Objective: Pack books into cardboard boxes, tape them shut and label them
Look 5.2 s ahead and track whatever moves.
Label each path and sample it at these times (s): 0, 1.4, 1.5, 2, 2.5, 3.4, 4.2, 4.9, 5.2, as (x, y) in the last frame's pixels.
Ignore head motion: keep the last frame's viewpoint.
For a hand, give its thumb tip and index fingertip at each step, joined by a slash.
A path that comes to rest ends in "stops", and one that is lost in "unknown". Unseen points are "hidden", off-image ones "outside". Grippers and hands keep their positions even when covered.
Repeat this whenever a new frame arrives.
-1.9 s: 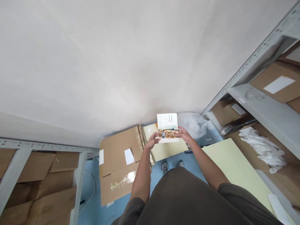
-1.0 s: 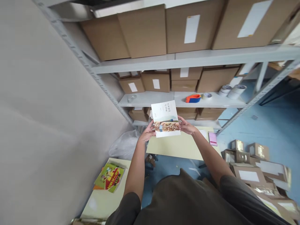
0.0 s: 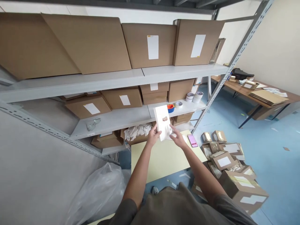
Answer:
white book with illustrated cover: (163, 122) (171, 125) (171, 126) (160, 139) (157, 150) (142, 151) stops
left hand: (163, 131)/(159, 122) (167, 135)/(161, 125) (166, 136)/(160, 127) (154, 149)/(151, 141) (153, 156)/(150, 153) (135, 156)/(132, 154) (162, 127)/(158, 121) (161, 130)/(157, 125) (158, 130)/(154, 125)
right hand: (170, 135)/(170, 124) (185, 130)/(182, 124) (185, 131)/(182, 125) (170, 141)/(170, 137) (163, 149)/(165, 147) (149, 152)/(149, 149) (178, 124)/(177, 119) (167, 112)/(165, 109) (171, 116)/(169, 113)

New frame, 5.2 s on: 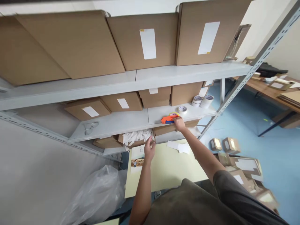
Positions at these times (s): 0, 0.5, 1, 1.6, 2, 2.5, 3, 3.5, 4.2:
orange and blue tape dispenser: (170, 119) (182, 153) (190, 164) (192, 166) stops
left hand: (154, 142)/(152, 135) (157, 151)/(155, 144) (162, 166)/(160, 160) (147, 184)/(144, 176) (103, 221)/(100, 214) (88, 213)/(91, 202) (97, 208)/(93, 193) (96, 196)/(95, 188) (90, 208)/(90, 201)
right hand: (171, 124)/(170, 121) (184, 159)/(183, 157) (189, 169)/(190, 168) (166, 165)/(163, 159) (127, 188)/(123, 181) (103, 194)/(102, 188) (116, 184)/(113, 182) (115, 183)/(113, 183) (109, 195)/(110, 194)

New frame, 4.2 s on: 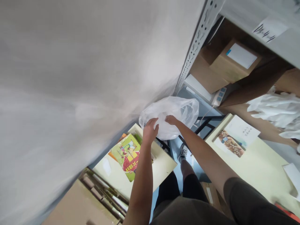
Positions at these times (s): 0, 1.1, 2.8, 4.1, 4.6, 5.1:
white book with illustrated cover: (236, 139) (236, 139) (236, 139) (236, 139) (231, 132) (223, 128)
translucent white wrapping sheet: hidden (241, 185) (228, 166) (219, 160) (220, 159) (224, 161)
left hand: (157, 125)/(159, 118) (243, 176)/(219, 130) (210, 151)/(209, 149) (203, 159)/(206, 148) (215, 131)/(210, 123) (207, 123)/(206, 120)
right hand: (165, 120)/(166, 121) outside unknown

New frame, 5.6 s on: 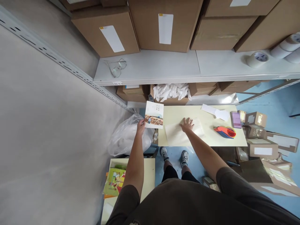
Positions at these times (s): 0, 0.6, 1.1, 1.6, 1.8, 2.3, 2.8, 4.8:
white book with illustrated cover: (169, 118) (176, 122) (180, 131) (180, 131) (179, 131) (185, 129) (199, 127) (164, 116)
translucent white wrapping sheet: (183, 131) (191, 136) (191, 133) (193, 131) (192, 131) (194, 131) (202, 128) (164, 116)
right hand: (179, 123)/(184, 118) (188, 130)/(187, 123) (192, 136)/(192, 132) (187, 145)/(185, 136) (186, 145)/(184, 136) (186, 133)/(183, 131) (205, 131)/(206, 134) (172, 121)/(172, 117)

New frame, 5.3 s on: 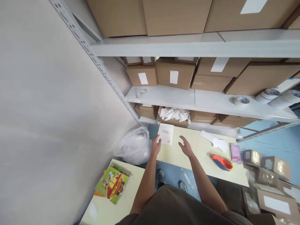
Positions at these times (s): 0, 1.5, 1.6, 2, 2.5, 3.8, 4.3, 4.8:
brown cardboard box with white labels: hidden outside outside outside outside (172, 150) (167, 155) (170, 156)
left hand: (160, 139)/(160, 135) outside outside outside outside (142, 176)/(137, 160) (140, 157)/(142, 149) (149, 153)/(149, 146)
right hand: (179, 142)/(178, 136) outside outside outside outside (211, 157)/(205, 144) (199, 162)/(198, 152) (194, 158)/(194, 149)

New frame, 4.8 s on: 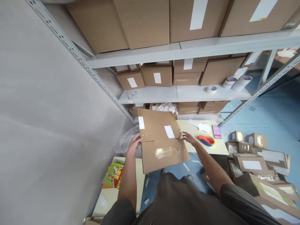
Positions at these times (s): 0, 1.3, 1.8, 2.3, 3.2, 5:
brown cardboard box with white labels: (162, 139) (180, 137) (175, 134) (173, 133) (177, 133) (176, 134)
left hand: (144, 138)/(144, 134) (151, 120)/(148, 119) (155, 130)/(151, 126) (158, 131)/(151, 126) (163, 127)/(156, 120) (164, 130)/(160, 126)
right hand: (182, 139)/(182, 133) (206, 142)/(205, 140) (192, 138)/(196, 133) (196, 136)/(195, 129) (197, 138)/(196, 135) (193, 130)/(197, 133)

